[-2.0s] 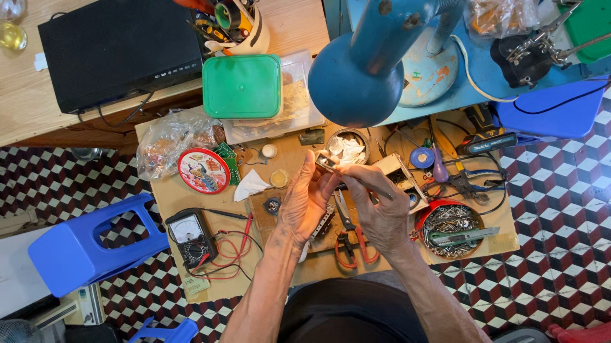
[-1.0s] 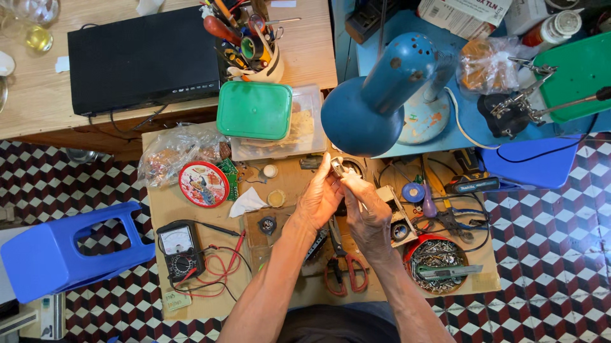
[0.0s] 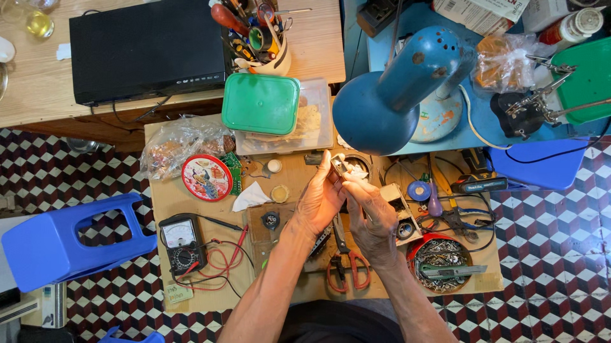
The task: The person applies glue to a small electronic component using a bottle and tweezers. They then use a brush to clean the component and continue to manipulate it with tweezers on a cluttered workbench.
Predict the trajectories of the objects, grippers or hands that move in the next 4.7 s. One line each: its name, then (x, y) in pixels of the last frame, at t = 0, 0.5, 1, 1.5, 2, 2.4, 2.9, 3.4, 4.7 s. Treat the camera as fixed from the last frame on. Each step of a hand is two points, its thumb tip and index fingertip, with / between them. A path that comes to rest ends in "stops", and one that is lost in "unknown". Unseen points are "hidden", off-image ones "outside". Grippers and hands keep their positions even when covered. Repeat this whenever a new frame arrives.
small rectangular electronic component: (339, 167) (333, 169) (330, 170) (331, 171) (330, 175) (329, 178) (341, 170) (342, 166) (338, 174)
metal tweezers: (364, 207) (362, 211) (363, 212) (364, 210) (366, 210) (372, 198) (378, 183) (383, 175) (380, 179)
left hand: (323, 155)/(340, 158) (317, 158)/(335, 159) (313, 160)/(329, 162) (313, 162)/(327, 163) (314, 164)/(327, 166) (315, 164)/(332, 167) (336, 149)/(347, 159) (337, 147)/(348, 157) (328, 144)/(344, 170)
right hand: (348, 193)/(348, 184) (339, 197)/(341, 187) (341, 197)/(343, 188) (343, 194)/(347, 185) (343, 197)/(344, 186) (342, 208)/(338, 197) (363, 183)/(361, 170) (376, 174)/(371, 164) (367, 177)/(364, 170)

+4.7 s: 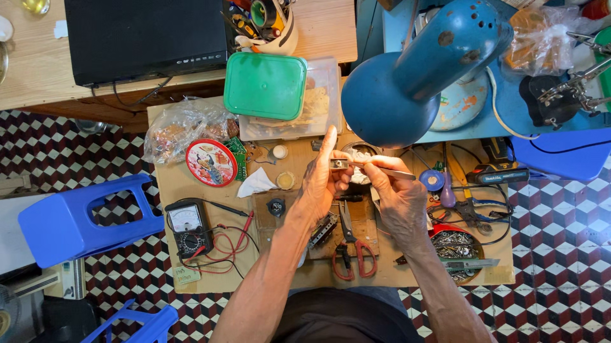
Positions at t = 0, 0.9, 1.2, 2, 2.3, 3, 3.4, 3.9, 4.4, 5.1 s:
small rectangular electronic component: (339, 164) (250, 211) (227, 230) (237, 206) (313, 171) (349, 152) (230, 186) (207, 247) (240, 232) (345, 133)
metal tweezers: (384, 171) (366, 210) stops
clear bottle with green cap: hidden (276, 242) (276, 242) (279, 241) (368, 245) (405, 189) (329, 164) (296, 152) stops
white glue bottle with nozzle: (303, 257) (303, 257) (303, 257) (303, 257) (303, 257) (303, 257) (303, 257) (303, 257) (306, 253) (397, 166)
left hand: (329, 132)/(346, 159) (240, 197)/(253, 193) (218, 225)/(228, 211) (230, 213)/(238, 191) (310, 181)/(317, 162) (349, 160)/(349, 144) (234, 190)/(227, 181) (211, 254)/(205, 246) (244, 237)/(239, 224) (337, 138)/(345, 120)
right hand: (369, 170)/(366, 161) (356, 221)/(368, 221) (311, 249)/(306, 228) (269, 255)/(280, 220) (353, 242)/(359, 213) (388, 210)/(404, 176) (324, 180)/(332, 150) (305, 164)/(302, 128) (308, 263)/(302, 241) (386, 183)/(401, 149)

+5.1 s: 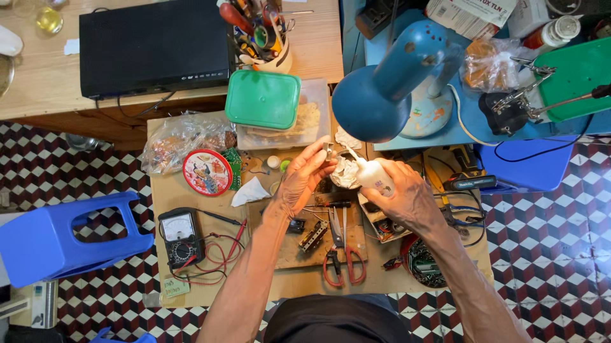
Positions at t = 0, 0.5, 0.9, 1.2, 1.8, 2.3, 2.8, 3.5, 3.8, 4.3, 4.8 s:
small rectangular electronic component: (328, 150) (327, 143) (325, 145) (323, 149) (322, 152) (322, 151) (321, 149) (318, 146) (317, 147) (298, 148) (207, 228)
white glue bottle with nozzle: (373, 176) (360, 169) (362, 172) (360, 175) (356, 176) (351, 178) (349, 177) (343, 176) (342, 176) (346, 182) (276, 245)
left hand: (321, 153)/(328, 138) (320, 142)/(328, 132) (314, 145)/(324, 134) (313, 147)/(320, 140) (312, 150)/(319, 144) (311, 151)/(317, 143) (310, 151)/(316, 140) (308, 150)/(312, 139) (307, 151)/(311, 141) (289, 156)/(289, 146) (201, 238)/(200, 223)
right hand: (365, 190)/(376, 161) (358, 176)/(363, 162) (357, 172)/(362, 174) (355, 174)/(359, 180) (352, 174)/(363, 187) (348, 172)/(356, 186) (346, 170)/(352, 182) (341, 168)/(344, 178) (341, 167)/(345, 177) (345, 187)/(343, 178) (280, 260)/(274, 234)

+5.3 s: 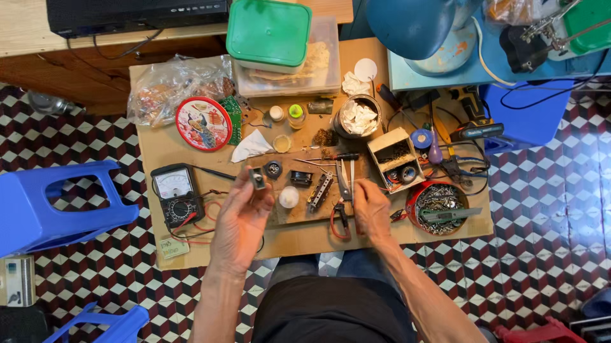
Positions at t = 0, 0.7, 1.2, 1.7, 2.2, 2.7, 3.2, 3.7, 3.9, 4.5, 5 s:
small rectangular electronic component: (257, 177) (359, 141) (378, 99) (380, 83) (386, 79) (387, 81) (389, 83) (391, 95) (390, 99) (392, 101) (395, 101)
metal tweezers: (352, 178) (436, 160) (445, 90) (421, 87) (425, 89) (432, 89) (430, 95) (432, 100) (433, 104) (433, 106) (432, 110)
left hand: (246, 186)/(247, 171) (345, 147)/(350, 127) (360, 94)/(377, 90) (365, 79)/(380, 76) (371, 73)/(384, 71) (372, 73)/(386, 69) (374, 74)/(388, 72) (376, 82)/(394, 84) (376, 86)/(393, 89) (379, 87)/(399, 93) (380, 89)/(399, 91)
right hand: (359, 189)/(358, 183) (425, 171)/(421, 165) (434, 89)/(429, 84) (414, 86)/(410, 75) (415, 91)/(413, 80) (424, 85)/(421, 77) (416, 93)/(411, 89) (417, 99)/(410, 89) (420, 102)/(411, 94) (420, 105)/(413, 93) (422, 108)/(415, 99)

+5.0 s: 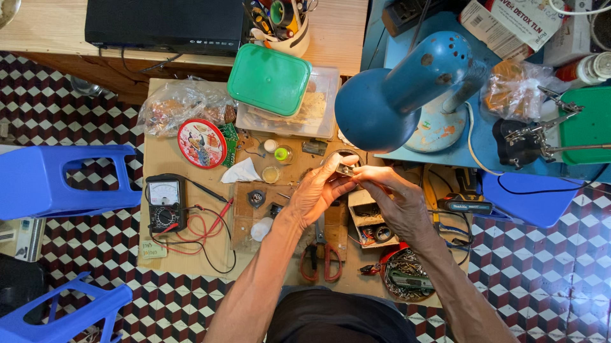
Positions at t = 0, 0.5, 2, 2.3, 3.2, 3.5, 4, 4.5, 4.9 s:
metal tweezers: (380, 186) (383, 183) (380, 190) (379, 191) (370, 201) (378, 201) (386, 186) (384, 192) (384, 194)
right hand: (363, 188)/(358, 178) (366, 181)/(363, 170) (361, 187)/(358, 177) (360, 186)/(357, 175) (353, 194)/(344, 183) (360, 196)/(353, 185) (368, 189)/(367, 178) (363, 191)/(359, 179) (368, 191)/(363, 182)

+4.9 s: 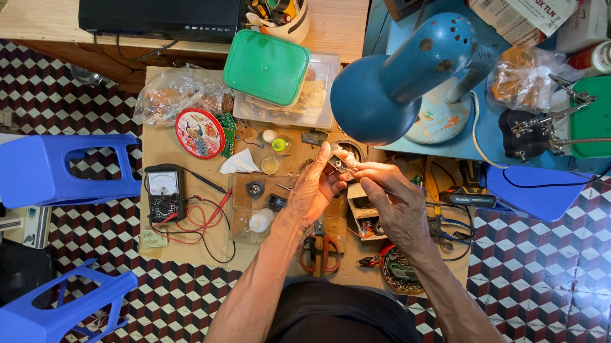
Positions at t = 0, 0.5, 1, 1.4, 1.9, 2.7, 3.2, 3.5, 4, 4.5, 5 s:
small rectangular electronic component: (338, 164) (337, 165) (337, 165) (336, 164) (337, 166) (338, 171) (324, 179) (271, 196) (231, 241) (255, 212) (232, 193)
metal tweezers: (383, 187) (382, 185) (382, 196) (383, 197) (381, 193) (380, 207) (370, 211) (361, 220) (309, 210) stops
left hand: (321, 147)/(343, 155) (321, 148)/(340, 156) (320, 148)/(339, 156) (319, 149)/(339, 155) (319, 151)/(340, 157) (332, 168)/(342, 159) (321, 175)/(328, 161) (263, 202)/(263, 184) (223, 244)/(223, 234) (245, 211)/(248, 205) (220, 191)/(234, 180)
right hand: (366, 183)/(361, 174) (366, 183)/(358, 174) (360, 191)/(353, 179) (359, 192)/(352, 179) (360, 186)/(355, 175) (355, 201)/(349, 189) (341, 205)/(333, 196) (356, 233)/(349, 220) (315, 247)/(310, 231) (316, 274)/(320, 261) (315, 255)/(319, 245)

